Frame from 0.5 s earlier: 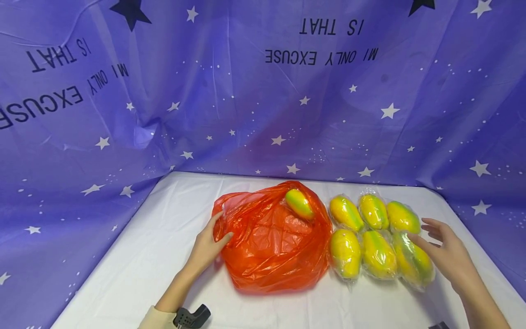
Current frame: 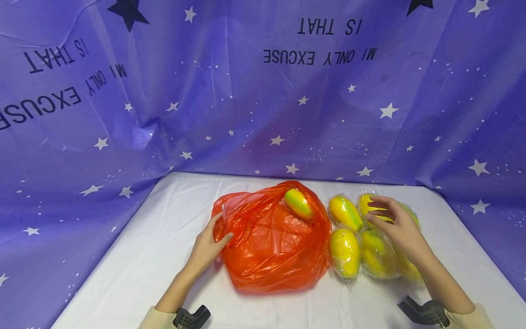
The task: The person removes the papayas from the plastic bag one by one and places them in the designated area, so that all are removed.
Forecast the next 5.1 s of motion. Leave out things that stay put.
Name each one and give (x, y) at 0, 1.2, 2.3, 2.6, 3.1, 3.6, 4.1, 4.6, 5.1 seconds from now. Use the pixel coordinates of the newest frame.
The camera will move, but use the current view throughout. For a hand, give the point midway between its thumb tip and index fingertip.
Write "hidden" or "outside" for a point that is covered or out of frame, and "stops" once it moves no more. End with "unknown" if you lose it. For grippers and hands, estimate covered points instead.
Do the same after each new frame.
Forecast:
yellow-green papaya in clear wrap: (298, 204) (298, 204) (301, 198) (300, 202) (296, 206) (297, 203) (303, 201) (314, 202) (326, 206)
right hand: (368, 206) (305, 200) (301, 201) (301, 203) (296, 206) (296, 202) (302, 198) (315, 198) (328, 203)

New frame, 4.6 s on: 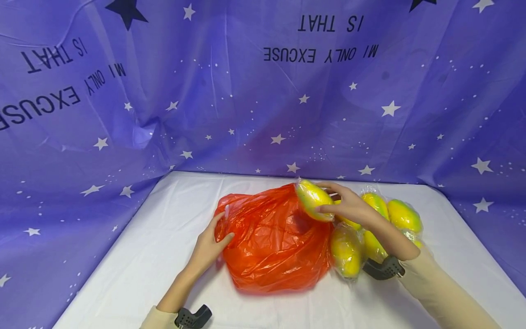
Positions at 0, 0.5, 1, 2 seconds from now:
yellow-green papaya in clear wrap: (315, 201) (327, 206) (343, 210) hidden
right hand: (316, 198) (329, 202) (345, 206) unknown

